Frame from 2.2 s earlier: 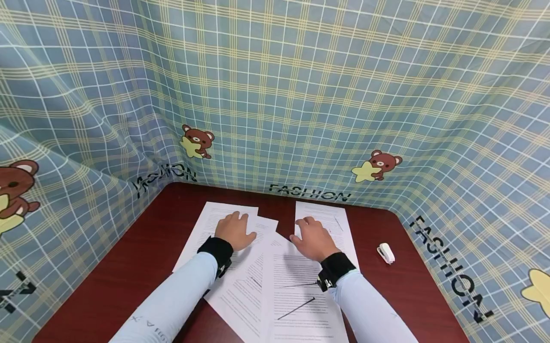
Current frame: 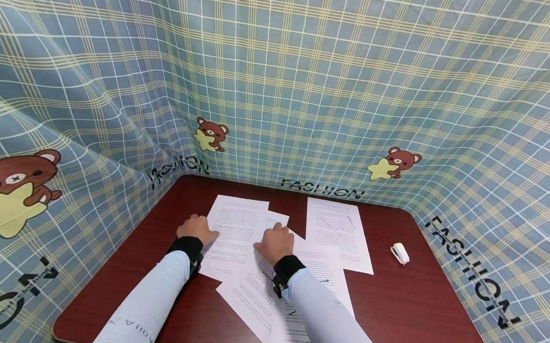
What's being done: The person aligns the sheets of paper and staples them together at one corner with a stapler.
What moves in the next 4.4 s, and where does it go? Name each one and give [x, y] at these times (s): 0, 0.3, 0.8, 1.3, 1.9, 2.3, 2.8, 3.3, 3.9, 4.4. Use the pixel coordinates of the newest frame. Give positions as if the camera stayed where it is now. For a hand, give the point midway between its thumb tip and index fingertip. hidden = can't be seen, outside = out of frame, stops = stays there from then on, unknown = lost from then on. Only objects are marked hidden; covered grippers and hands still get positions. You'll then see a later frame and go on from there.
printed sheet with small ink marks: [235, 236] [236, 237] [236, 237] [238, 236] [237, 235] [237, 229] [240, 229] [253, 222] [264, 221] [270, 239]
left hand: [210, 232] [211, 231] [211, 231] [208, 220] [207, 217] [210, 216] [214, 215] [226, 210] [235, 210] [239, 228]
right hand: [262, 245] [261, 245] [260, 245] [261, 244] [261, 243] [266, 242] [272, 235] [287, 224] [297, 224] [304, 238]

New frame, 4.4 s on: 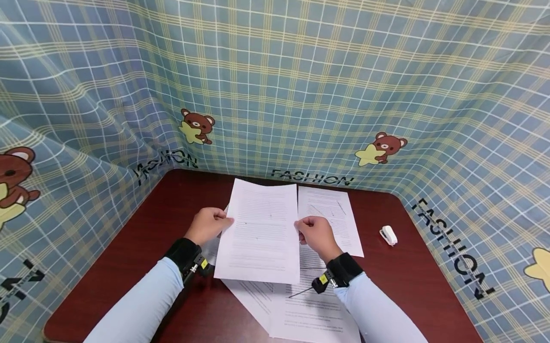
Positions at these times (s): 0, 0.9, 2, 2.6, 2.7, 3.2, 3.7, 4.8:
printed sheet with small ink marks: [261, 229] [267, 271] [268, 277] stops
left hand: [230, 220] [234, 262] [231, 272] [231, 270] [231, 269] [229, 255] [239, 235] [257, 216]
right hand: [296, 226] [306, 267] [305, 275] [306, 275] [307, 274] [317, 256] [323, 244] [335, 229]

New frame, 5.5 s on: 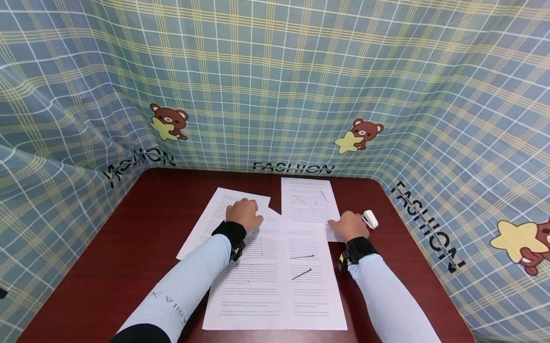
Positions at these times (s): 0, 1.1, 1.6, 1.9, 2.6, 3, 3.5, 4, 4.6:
printed sheet with two black arrows: [303, 271] [302, 271] [301, 270] [302, 270] [307, 268] [315, 264] [327, 255] [327, 246] [320, 238]
left hand: [258, 214] [269, 237] [270, 237] [269, 236] [268, 237] [268, 236] [267, 233] [282, 221] [280, 214]
right hand: [336, 224] [325, 232] [325, 228] [326, 224] [335, 220] [347, 216] [357, 204] [358, 192] [348, 184]

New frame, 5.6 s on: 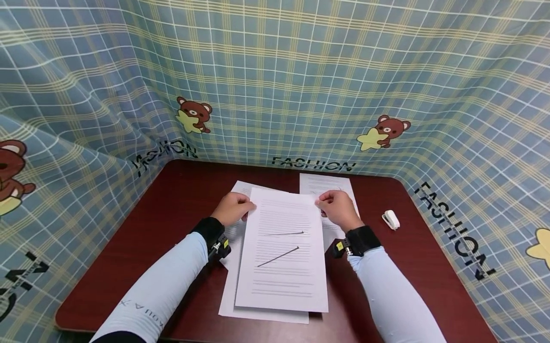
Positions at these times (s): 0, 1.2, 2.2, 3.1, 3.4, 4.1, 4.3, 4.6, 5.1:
printed sheet with two black arrows: [283, 248] [268, 257] stops
printed sheet with a blue line: [244, 191] [244, 191] [244, 191] [244, 191] [244, 191] [244, 191] [239, 205] stops
left hand: [253, 209] [242, 223] [240, 226] [241, 227] [239, 222] [224, 215] [223, 215] [222, 214] [220, 210]
right hand: [318, 202] [304, 218] [304, 223] [304, 222] [305, 221] [306, 219] stops

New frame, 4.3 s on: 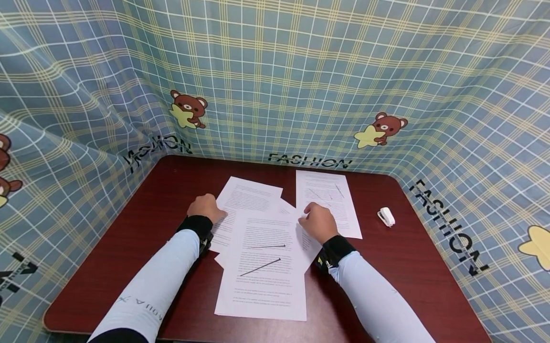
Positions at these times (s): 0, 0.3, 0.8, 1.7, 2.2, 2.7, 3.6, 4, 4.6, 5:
printed sheet with a blue line: [238, 204] [237, 204] [237, 203] [226, 185] [235, 180] [268, 201] [268, 235] [268, 253] [267, 259] [267, 259]
left hand: [219, 212] [218, 211] [216, 208] [206, 168] [211, 163] [246, 180] [239, 215] [238, 236] [235, 241] [234, 242]
right hand: [303, 217] [304, 218] [306, 218] [301, 218] [295, 214] [292, 206] [301, 221] [303, 237] stops

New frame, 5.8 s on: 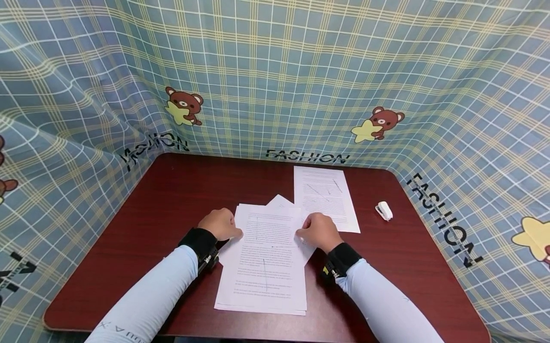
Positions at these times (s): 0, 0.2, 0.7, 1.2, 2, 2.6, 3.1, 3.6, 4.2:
printed sheet with zigzag lines: [325, 196] [325, 196] [325, 196] [325, 196] [331, 192] [328, 175] [328, 172] [326, 163] [306, 166]
left hand: [236, 235] [240, 229] [253, 217] [253, 219] [247, 221] [249, 219] [249, 218] [254, 209] [258, 199]
right hand: [303, 233] [315, 224] [341, 213] [342, 216] [351, 201] [345, 187] [348, 183] [341, 180] [322, 184]

